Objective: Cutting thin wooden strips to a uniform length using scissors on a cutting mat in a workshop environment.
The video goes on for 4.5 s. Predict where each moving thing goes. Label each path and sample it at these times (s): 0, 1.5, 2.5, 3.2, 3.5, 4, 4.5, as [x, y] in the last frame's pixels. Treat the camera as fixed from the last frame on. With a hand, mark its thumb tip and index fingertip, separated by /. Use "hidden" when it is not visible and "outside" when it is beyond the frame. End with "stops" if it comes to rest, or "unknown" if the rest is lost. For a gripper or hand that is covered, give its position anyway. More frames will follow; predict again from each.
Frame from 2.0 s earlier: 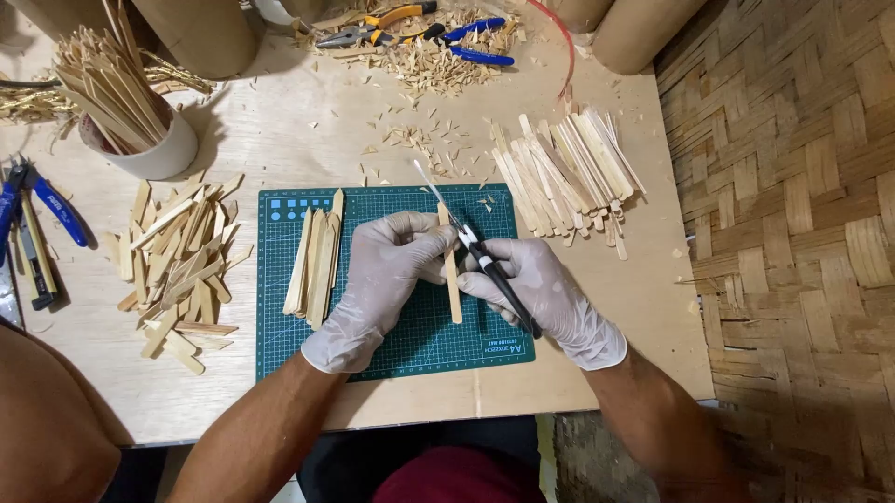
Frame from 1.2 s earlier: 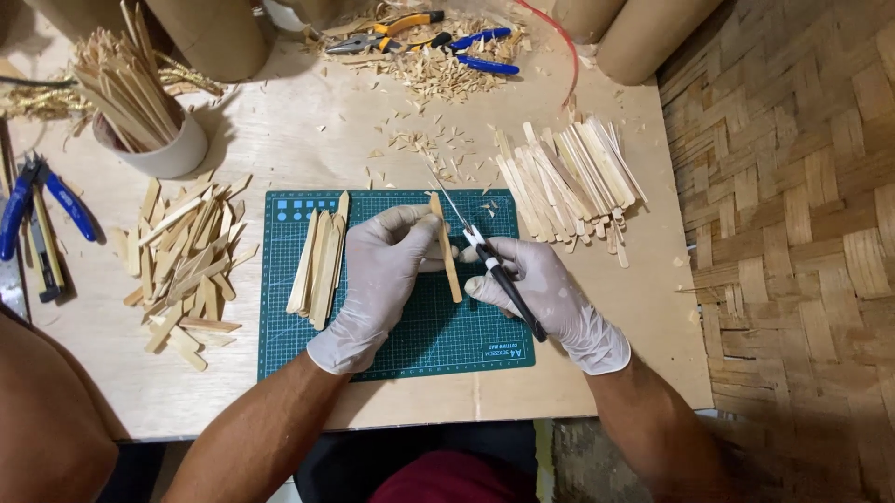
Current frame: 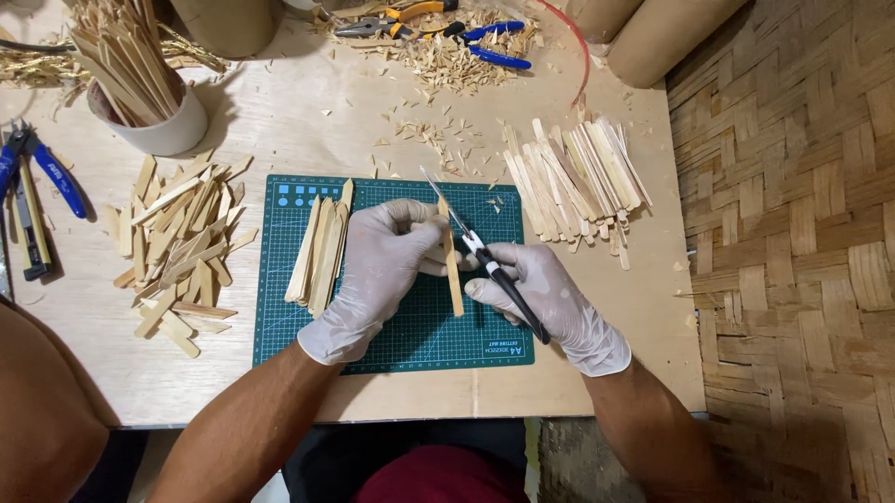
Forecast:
black and white scissors: [481, 253] [548, 204] [678, 154] [707, 156] [649, 165] [695, 155] [689, 145]
flat wooden stick: [452, 258] [410, 233] hidden hidden hidden hidden hidden
left hand: [451, 222]/[452, 225] [415, 200]/[422, 204] [547, 176]/[560, 154] [536, 156]/[549, 157] [500, 178]/[504, 174] [545, 181]/[551, 161] [561, 183]/[549, 186]
right hand: [462, 290]/[462, 270] [515, 239]/[525, 208] [629, 182]/[672, 155] [668, 170]/[684, 150] [621, 192]/[639, 164] [656, 173]/[683, 154] [629, 183]/[669, 149]

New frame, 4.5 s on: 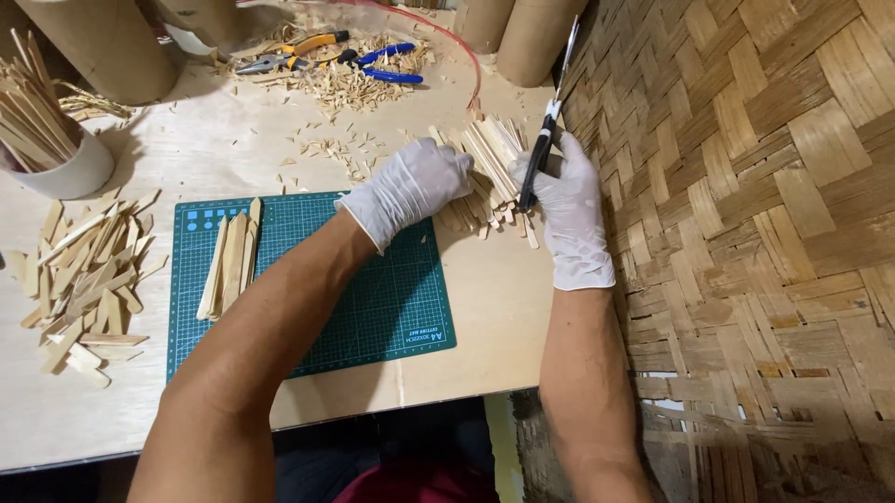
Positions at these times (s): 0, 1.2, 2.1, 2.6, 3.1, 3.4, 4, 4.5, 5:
black and white scissors: [550, 122] [566, 135] [392, 218] [389, 236] [388, 238] [388, 238] [394, 239] [394, 238] [396, 220]
flat wooden stick: hidden [494, 128] [328, 198] [351, 240] [354, 240] [355, 242] [363, 247] [372, 256] [352, 238]
left hand: [464, 176]/[455, 181] [502, 143]/[496, 123] [318, 189]/[328, 187] [350, 213]/[350, 202] [353, 213]/[350, 198] [354, 216]/[350, 199] [362, 222]/[358, 208] [370, 234]/[367, 218] [345, 214]/[350, 207]
right hand: [505, 161]/[539, 129] [516, 156]/[557, 129] [379, 249]/[385, 213] [376, 276]/[377, 238] [380, 280]/[379, 247] [380, 283]/[376, 246] [388, 279]/[384, 250] [386, 279]/[378, 248] [386, 253]/[382, 237]

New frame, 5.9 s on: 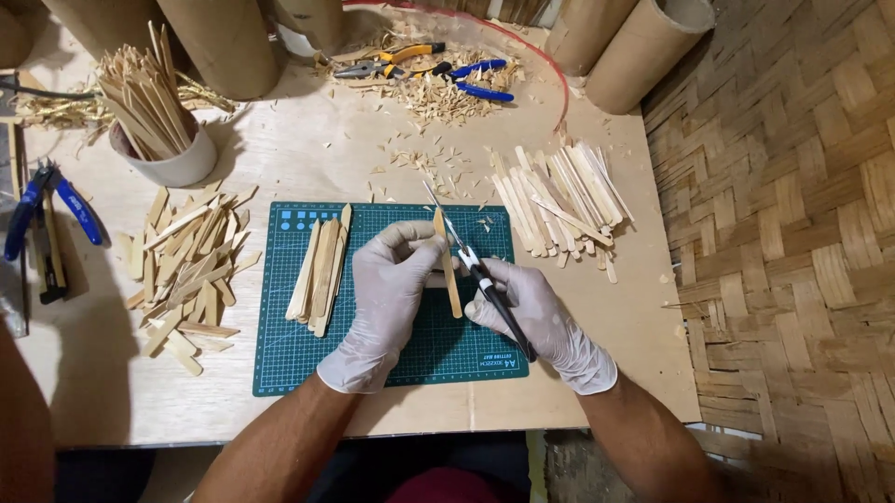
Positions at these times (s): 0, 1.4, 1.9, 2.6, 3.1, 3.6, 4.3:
black and white scissors: [475, 268] [479, 270] [478, 271] [482, 269] [536, 238] [578, 201] [594, 193]
flat wooden stick: [447, 263] [458, 279] [460, 281] [459, 283] [330, 238] hidden hidden
left hand: [449, 239]/[444, 230] [464, 251]/[457, 244] [464, 252]/[457, 245] [461, 256]/[453, 250] [337, 222]/[329, 209] [479, 280]/[482, 268] [489, 272]/[493, 253]
right hand: [462, 306]/[459, 270] [467, 306]/[465, 273] [467, 306]/[461, 279] [466, 303]/[465, 283] [504, 258]/[515, 231] [577, 227]/[591, 191] [585, 215]/[604, 179]

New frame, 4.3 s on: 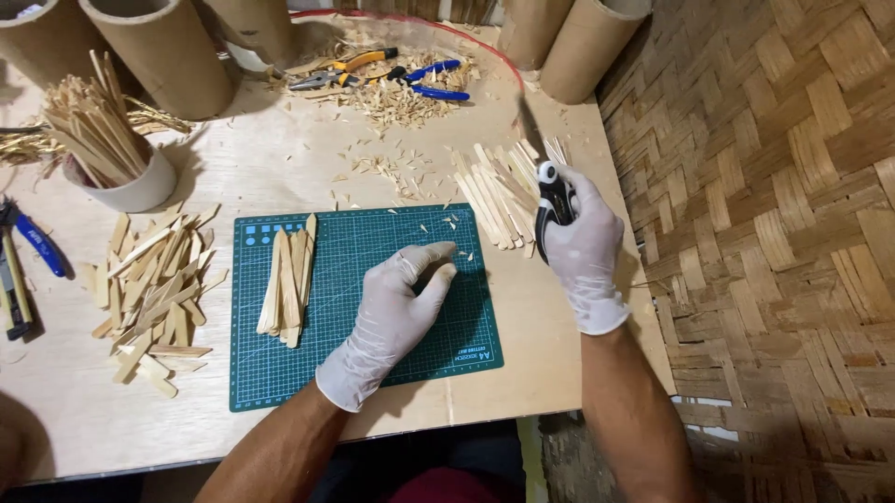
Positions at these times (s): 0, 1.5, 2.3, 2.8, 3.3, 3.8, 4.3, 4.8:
black and white scissors: [550, 182] [534, 188] [517, 186] [445, 240] [445, 259] [448, 263] stops
yellowish wooden stick: hidden hidden hidden [416, 259] [420, 266] [423, 271] [429, 281] [430, 288]
left hand: [451, 266]/[453, 248] [431, 246]/[429, 229] [425, 248]/[418, 220] [414, 235]/[413, 231] [419, 243]/[416, 235] [426, 244]/[422, 244] [434, 256]/[428, 252] [435, 258]/[430, 255]
right hand: [542, 203]/[557, 167] [529, 212]/[541, 181] [499, 213]/[512, 182] [432, 287]/[430, 244] [437, 302]/[433, 279] [441, 302]/[439, 282] [441, 304]/[437, 287] [445, 306]/[442, 297]

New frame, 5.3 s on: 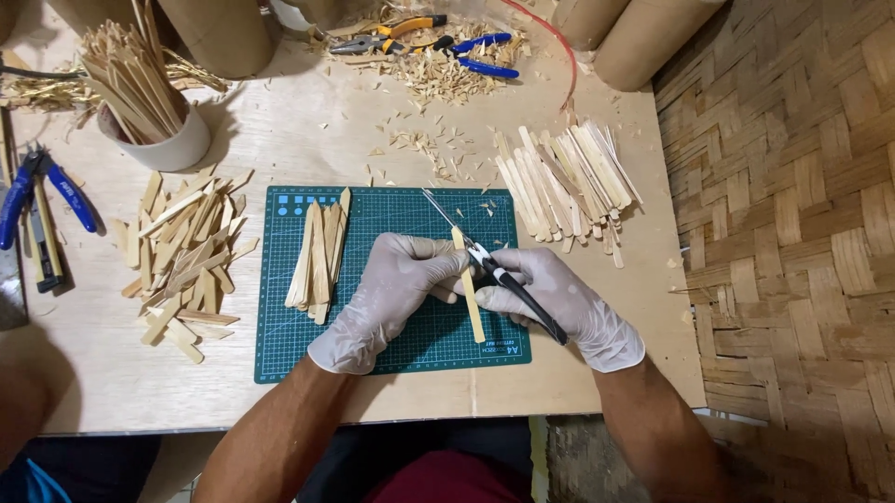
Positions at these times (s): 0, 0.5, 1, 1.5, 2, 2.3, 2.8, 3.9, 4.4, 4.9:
black and white scissors: [488, 261] [485, 261] [498, 233] [488, 246] [483, 254] [481, 254] [483, 257] [477, 255] [475, 241] [580, 178]
yellowish wooden stick: [468, 284] [468, 284] [431, 245] [451, 254] [448, 257] [447, 258] [454, 264] [461, 278] [458, 271] [342, 241]
left hand: [475, 257]/[468, 253] [474, 251]/[470, 250] [439, 224]/[449, 215] [457, 224]/[449, 215] [461, 224]/[455, 215] [455, 226]/[449, 218] [456, 233]/[448, 225] [462, 244]/[453, 237] [461, 238]/[454, 230] [338, 211]/[339, 186]
right hand: [475, 302]/[471, 283] [474, 299]/[476, 288] [481, 275]/[481, 249] [476, 290]/[474, 259] [474, 299]/[470, 263] [475, 300]/[471, 265] [474, 301]/[470, 280] [465, 293]/[464, 273] [462, 282]/[462, 265] [557, 220]/[574, 180]

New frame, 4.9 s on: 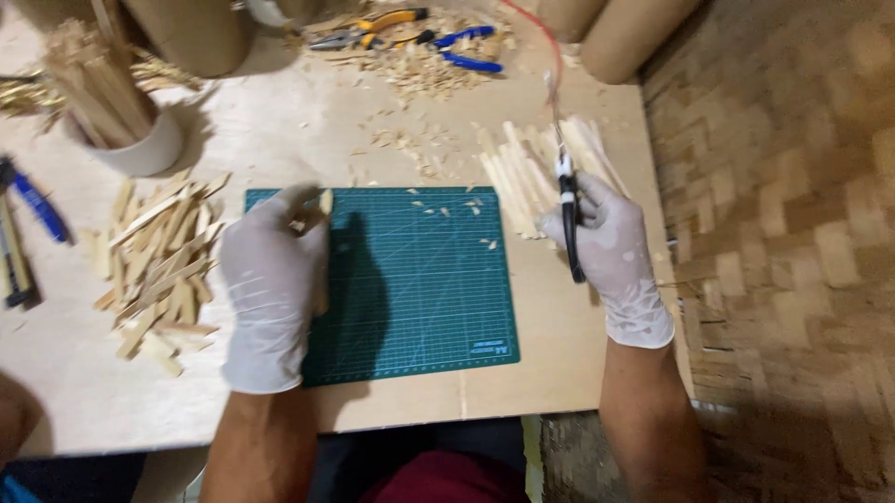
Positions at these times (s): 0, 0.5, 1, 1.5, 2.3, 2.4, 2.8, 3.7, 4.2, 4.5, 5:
black and white scissors: [565, 175] [547, 199] [575, 180] [482, 240] [476, 249] [476, 250] [477, 251] [482, 258] [483, 264] [487, 235] [484, 245]
tan wooden stick: hidden hidden hidden [447, 247] [449, 257] [449, 258] [452, 259] [462, 277] [464, 280] [445, 259] [434, 242]
left hand: [318, 214]/[318, 188] [389, 212]/[381, 191] [499, 256]/[493, 237] [451, 222]/[449, 213] [455, 229]/[449, 221] [454, 228]/[448, 222] [457, 228]/[453, 227] [466, 243]/[458, 250] [469, 247]/[458, 257] [453, 224]/[448, 228] [438, 217]/[441, 209]
right hand: [543, 217]/[559, 177] [551, 224]/[558, 190] [562, 208]/[576, 185] [465, 282]/[466, 243] [467, 291]/[463, 253] [466, 291]/[462, 253] [464, 293]/[459, 257] [469, 295]/[464, 278] [471, 305]/[471, 289] [472, 267]/[471, 255] [470, 288]/[470, 262]

